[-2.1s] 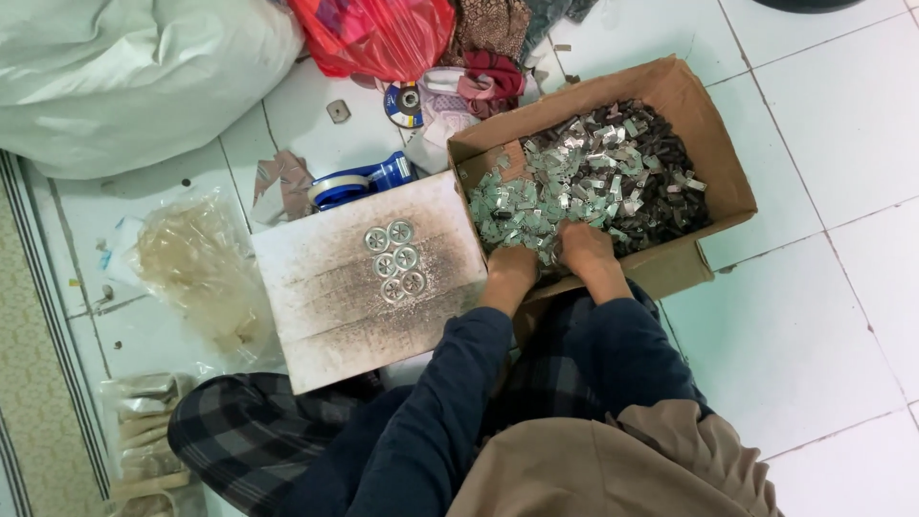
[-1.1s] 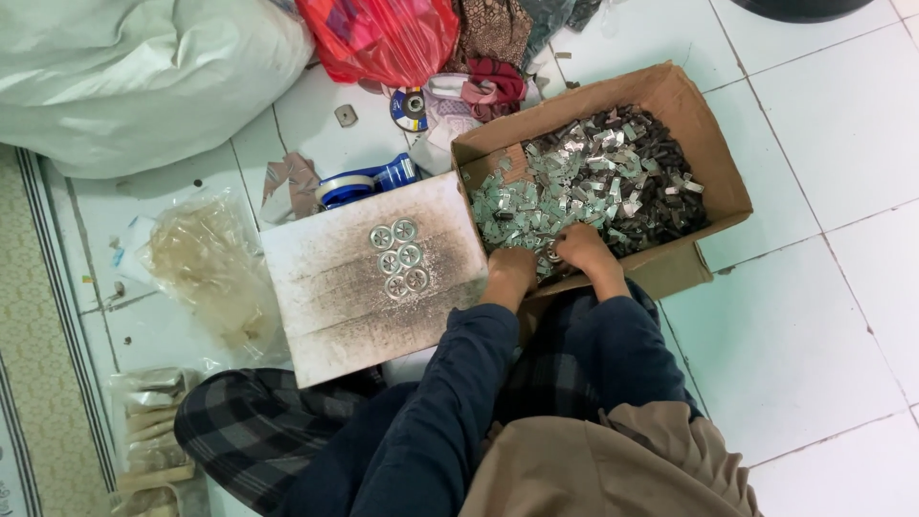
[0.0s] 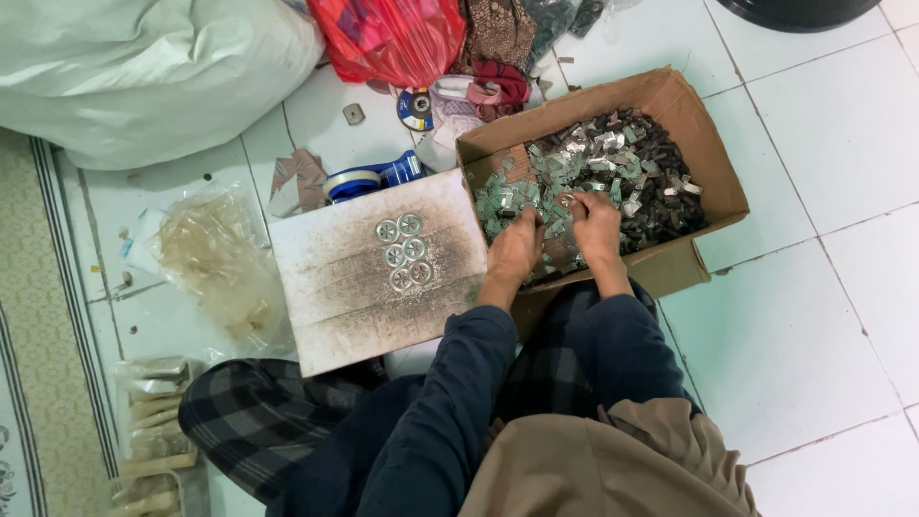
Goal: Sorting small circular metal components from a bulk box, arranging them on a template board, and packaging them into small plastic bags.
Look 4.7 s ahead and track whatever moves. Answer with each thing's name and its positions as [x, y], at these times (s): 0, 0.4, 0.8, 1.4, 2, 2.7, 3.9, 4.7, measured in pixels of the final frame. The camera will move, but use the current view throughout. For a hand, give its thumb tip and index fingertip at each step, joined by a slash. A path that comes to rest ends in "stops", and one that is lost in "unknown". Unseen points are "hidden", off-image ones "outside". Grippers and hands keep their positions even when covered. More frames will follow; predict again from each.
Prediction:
round metal disc: hidden [503, 243] [412, 311] [395, 309] stops
round metal disc: [577, 210] [541, 221] [432, 301] [423, 299] [415, 298] stops
left hand: [540, 233]/[537, 227] [494, 250]/[494, 232] [404, 310]/[405, 298] [473, 270]/[487, 260] [505, 244]/[507, 250] [501, 274]/[503, 267] [502, 261]/[505, 271] [515, 237]/[518, 230]
right hand: [575, 200]/[573, 192] [554, 225]/[554, 207] [440, 299]/[433, 284] [510, 239]/[502, 229] [545, 264]/[543, 270] [532, 275]/[531, 277] [542, 268]/[531, 256] [546, 230]/[539, 228]

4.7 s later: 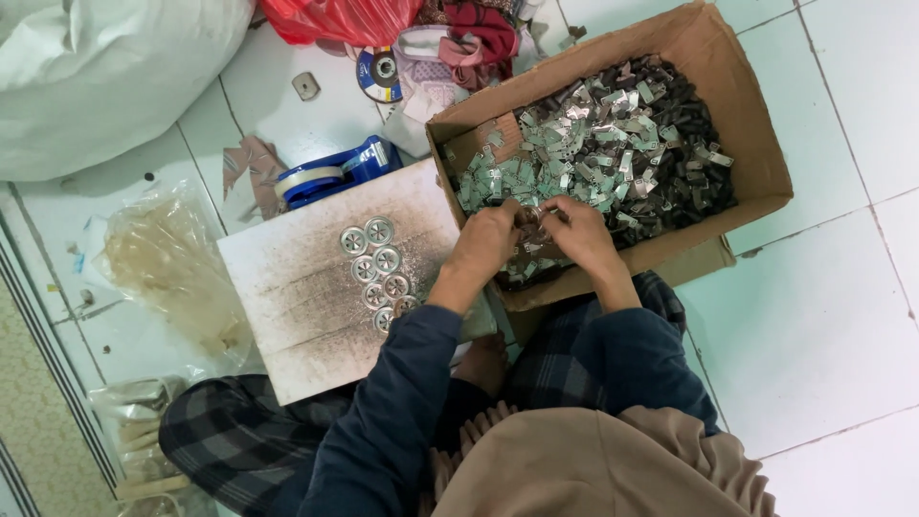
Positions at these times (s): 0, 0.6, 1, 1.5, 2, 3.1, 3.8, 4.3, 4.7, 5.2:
round metal disc: [523, 218] [403, 351] [335, 389] [326, 396] [302, 426] [287, 449] stops
round metal disc: [546, 217] [533, 212] [405, 342] [399, 339] [395, 342] [400, 353] hidden hidden hidden hidden
small clear plastic bag: hidden hidden hidden hidden hidden hidden hidden [182, 273] [110, 310] [164, 300]
left hand: [513, 229]/[516, 218] [413, 334]/[409, 323] [365, 356]/[359, 343] [373, 351]/[363, 338] [356, 360]/[355, 353] [348, 372]/[349, 355] [147, 401]/[149, 381] [171, 379]/[168, 371] [160, 383]/[162, 373] [115, 410]/[115, 388]
right hand: [549, 215]/[542, 210] [554, 205]/[547, 201] [417, 328]/[415, 328] [403, 326]/[407, 319] [399, 324]/[407, 312] [414, 323]/[411, 315] [180, 324]/[169, 316] [218, 288]/[209, 282] [141, 298]/[128, 288] [222, 327]/[223, 297]

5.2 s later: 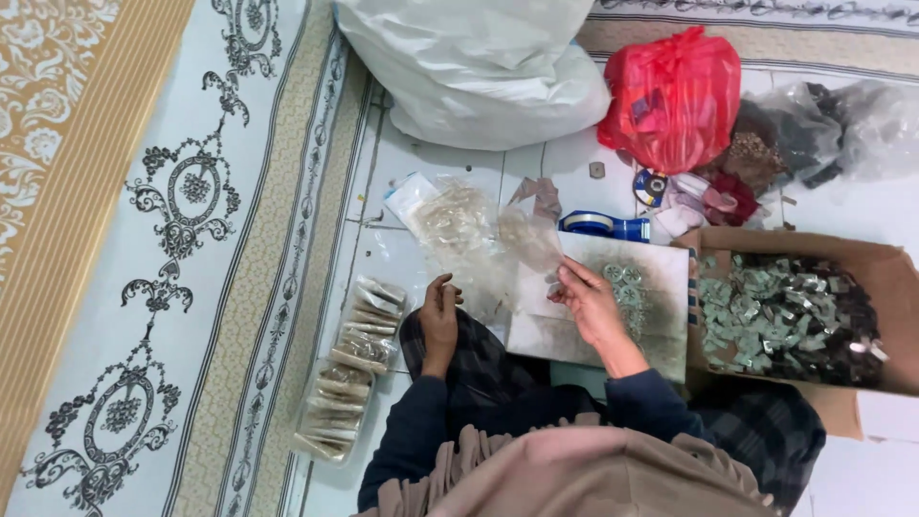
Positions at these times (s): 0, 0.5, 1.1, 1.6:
small clear plastic bag: [530, 241] [534, 296] [574, 334] [574, 326]
left hand: [449, 289]/[450, 277] [532, 307]/[526, 310] [560, 329]/[561, 304] [564, 326]/[563, 292]
right hand: [562, 273]/[562, 257] [576, 307]/[587, 287] [621, 298]/[621, 289] [591, 276]/[607, 263]

